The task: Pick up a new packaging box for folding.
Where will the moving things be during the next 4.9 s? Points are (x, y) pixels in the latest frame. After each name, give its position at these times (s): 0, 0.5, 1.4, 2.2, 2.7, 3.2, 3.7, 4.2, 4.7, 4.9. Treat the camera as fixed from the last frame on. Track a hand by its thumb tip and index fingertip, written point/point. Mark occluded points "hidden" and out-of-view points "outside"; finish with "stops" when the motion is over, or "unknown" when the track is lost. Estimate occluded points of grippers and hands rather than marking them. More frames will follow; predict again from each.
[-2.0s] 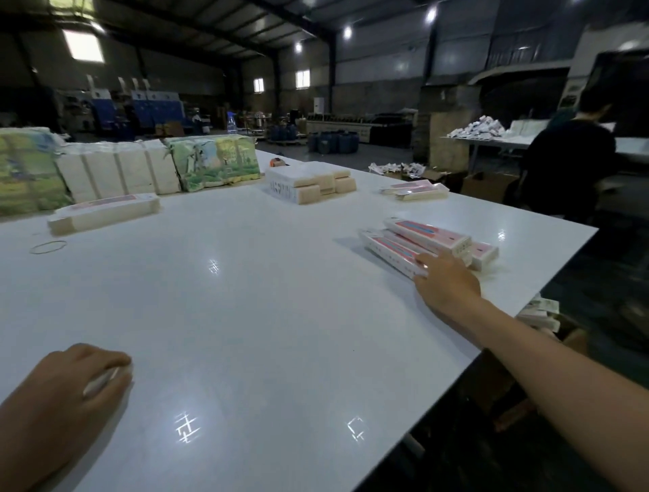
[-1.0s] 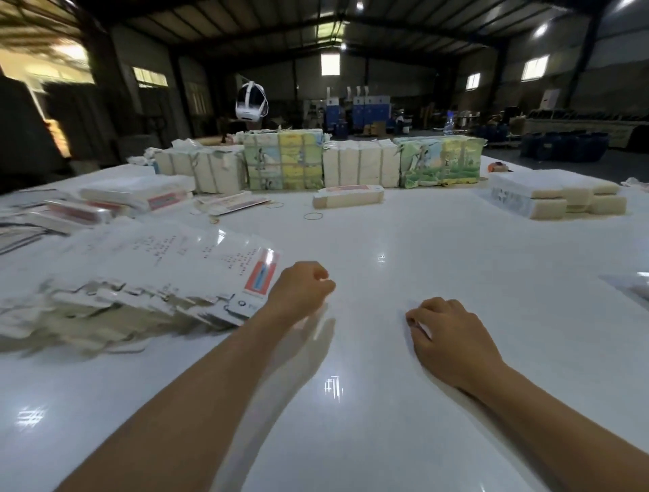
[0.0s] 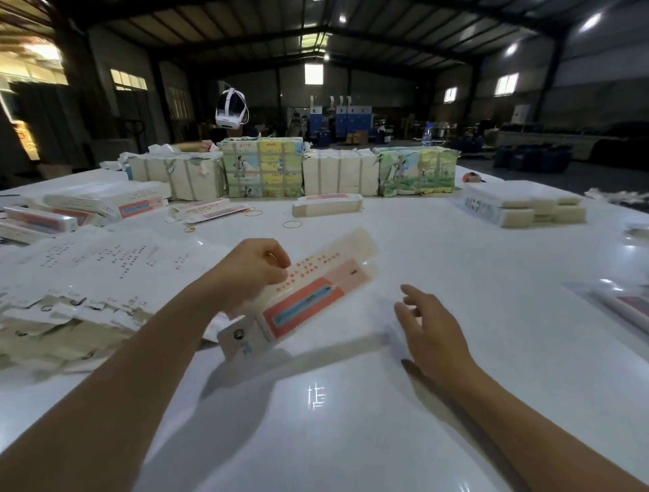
pink and white toothbrush box: (299, 298) (355, 343) (328, 349) (337, 333) (338, 349) (341, 346) (342, 350) (345, 349) stops
left hand: (287, 271)/(289, 266) (395, 375)/(372, 307) (381, 340)/(345, 296) (378, 349)/(349, 313) (380, 362)/(354, 322) (385, 361)/(353, 327) (384, 365)/(358, 328) (386, 356)/(355, 312) (384, 361)/(357, 310) (382, 362)/(355, 308)
right hand: (397, 301)/(394, 285) (408, 311)/(403, 303) (379, 327)/(373, 328) (404, 303)/(394, 313) (405, 310)/(394, 306) (401, 306)/(425, 274) (402, 311)/(397, 327) (412, 308)/(399, 302) (419, 302)/(398, 299) (421, 302)/(393, 307)

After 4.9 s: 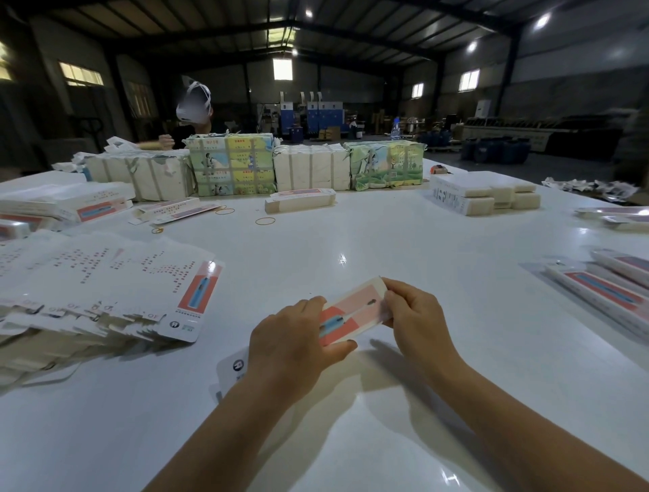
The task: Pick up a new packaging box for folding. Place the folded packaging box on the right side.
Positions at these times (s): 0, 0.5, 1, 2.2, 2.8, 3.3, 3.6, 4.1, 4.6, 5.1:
pink and white toothbrush box: (311, 332) (306, 336) (341, 313) (608, 273) stops
pink and white toothbrush box: (191, 292) (191, 292) (191, 292) (191, 292) (186, 287) (258, 283) (327, 340) (312, 317) (317, 321) (322, 323)
left hand: (353, 347)/(327, 298) (356, 343)/(325, 297) (330, 334)/(312, 297) (333, 337)/(335, 331) (210, 303)/(153, 276) (239, 262)/(244, 258) (339, 322)/(329, 305) (358, 331)/(321, 277) (366, 323)/(334, 285) (372, 327)/(342, 289)
right hand: (388, 288)/(361, 293) (370, 296)/(360, 300) (361, 327)/(346, 287) (371, 323)/(373, 331) (366, 322)/(354, 316) (370, 307)/(366, 284) (388, 296)/(384, 289) (374, 295)/(366, 280) (364, 305)/(372, 279) (394, 296)/(386, 289)

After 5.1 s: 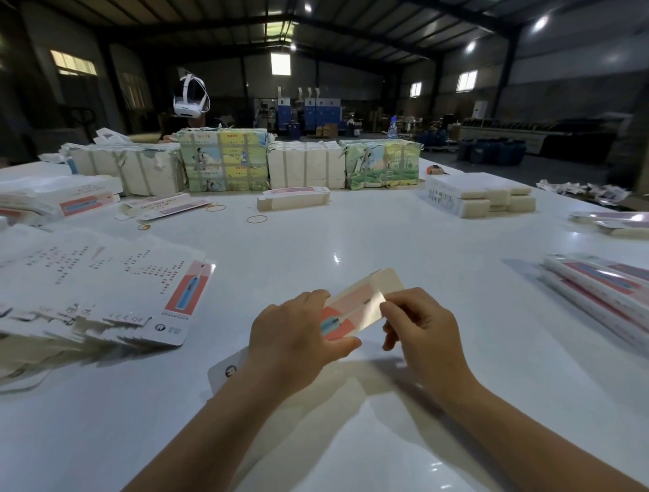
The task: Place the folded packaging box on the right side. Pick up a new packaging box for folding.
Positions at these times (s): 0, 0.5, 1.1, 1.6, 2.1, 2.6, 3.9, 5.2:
pink and white toothbrush box: (309, 332) (306, 338) (305, 345) (312, 344) (318, 353) (363, 336) hidden (607, 265)
pink and white toothbrush box: (180, 294) (180, 294) (180, 294) (180, 294) (180, 294) (180, 294) (180, 294) (303, 340)
left hand: (362, 335)/(331, 294) (365, 341)/(333, 298) (364, 341)/(334, 300) (367, 345)/(339, 297) (359, 353)/(323, 331) (345, 356)/(335, 299) (244, 278)/(224, 266) (306, 317)/(307, 307)
right hand: (386, 303)/(377, 296) (380, 304)/(365, 301) (374, 308)/(363, 302) (384, 292)/(371, 291) (359, 314)/(356, 318) (370, 347)/(344, 290) (347, 322)/(335, 314) (372, 300)/(369, 302)

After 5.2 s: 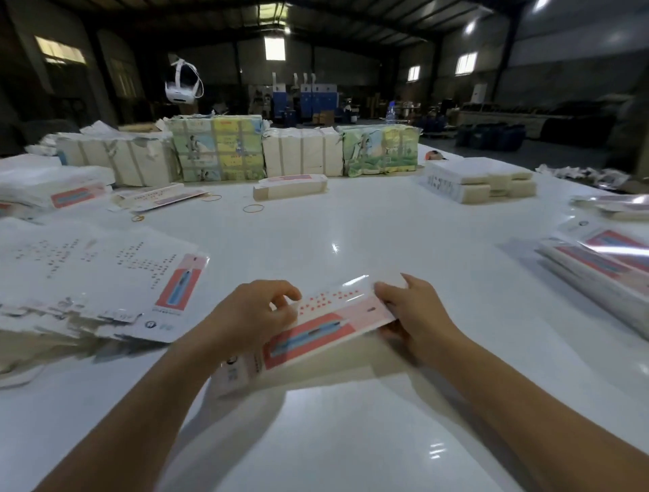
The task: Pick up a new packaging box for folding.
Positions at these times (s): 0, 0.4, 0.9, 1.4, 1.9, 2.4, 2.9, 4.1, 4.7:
pink and white toothbrush box: (302, 330) (296, 321) (294, 325) (279, 310) (287, 326) (287, 330) stops
left hand: (304, 306)/(305, 296) (345, 335)/(311, 273) (349, 332)/(308, 276) (330, 318)/(303, 277) (340, 340)/(316, 287) (344, 329)/(314, 286) (349, 328)/(321, 283) (322, 355)/(300, 305) (331, 341)/(321, 289)
right hand: (371, 288)/(369, 290) (364, 276)/(362, 246) (339, 312)/(332, 308) (361, 284)/(362, 272) (351, 299)/(355, 255) (351, 293)/(350, 261) (351, 295)/(341, 285) (333, 323)/(336, 270) (337, 335)/(322, 280)

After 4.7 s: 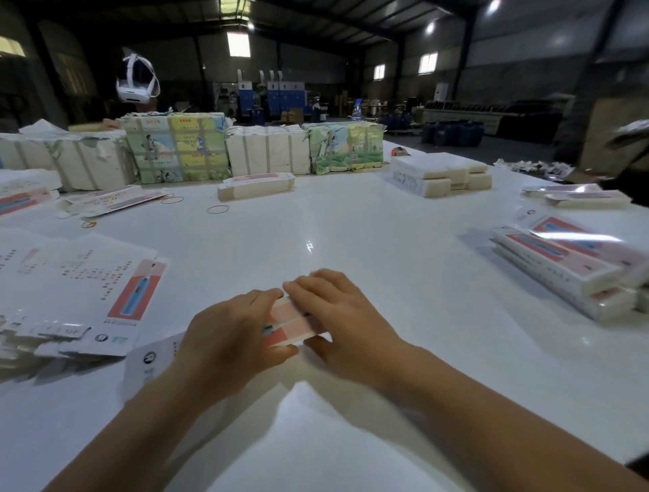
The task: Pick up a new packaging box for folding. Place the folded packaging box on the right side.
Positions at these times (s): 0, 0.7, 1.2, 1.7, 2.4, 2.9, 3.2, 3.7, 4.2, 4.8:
pink and white toothbrush box: (248, 335) (590, 232) (550, 232) stops
pink and white toothbrush box: (127, 297) (127, 297) (127, 297) (127, 297) (97, 292) (268, 326) (275, 329) (253, 332) (251, 322) (250, 322)
right hand: (303, 333)/(284, 278) (605, 251)/(607, 227) (378, 247)/(367, 234) (310, 311)/(300, 304) (310, 313)/(299, 304) (341, 270)/(335, 280) (335, 274)/(327, 273) (316, 293)/(303, 288) (306, 319)/(298, 298) (322, 289)/(312, 308)

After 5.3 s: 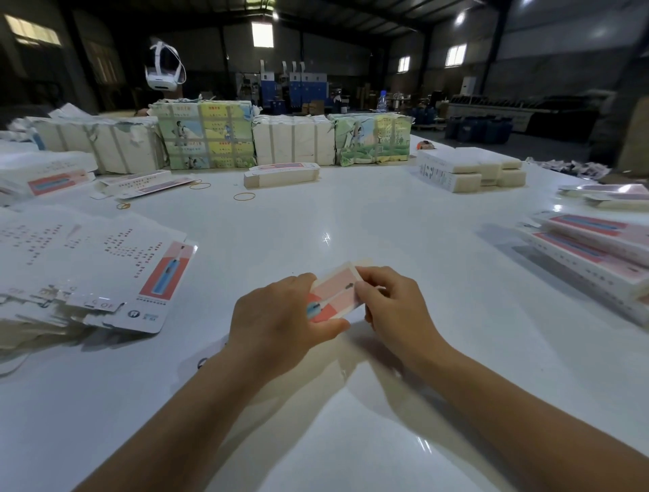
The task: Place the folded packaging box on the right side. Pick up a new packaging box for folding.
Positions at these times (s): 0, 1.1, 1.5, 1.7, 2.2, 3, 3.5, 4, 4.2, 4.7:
pink and white toothbrush box: (289, 318) (287, 314) (286, 314) (283, 314) (280, 310) (544, 151) outside outside hidden hidden
left hand: (349, 317)/(316, 279) (349, 310)/(319, 263) (338, 327)/(309, 281) (345, 307)/(313, 264) (338, 303)/(309, 263) (329, 332)/(339, 313) (336, 325)/(335, 314) (331, 318)/(328, 322) (330, 317)/(331, 306) (183, 286)/(117, 260)
right hand: (357, 278)/(339, 275) (361, 266)/(342, 261) (365, 277)/(335, 265) (353, 284)/(337, 285) (346, 296)/(323, 268) (569, 174)/(565, 158) outside (390, 274)/(376, 266) (380, 290)/(368, 285) (382, 296)/(368, 288)

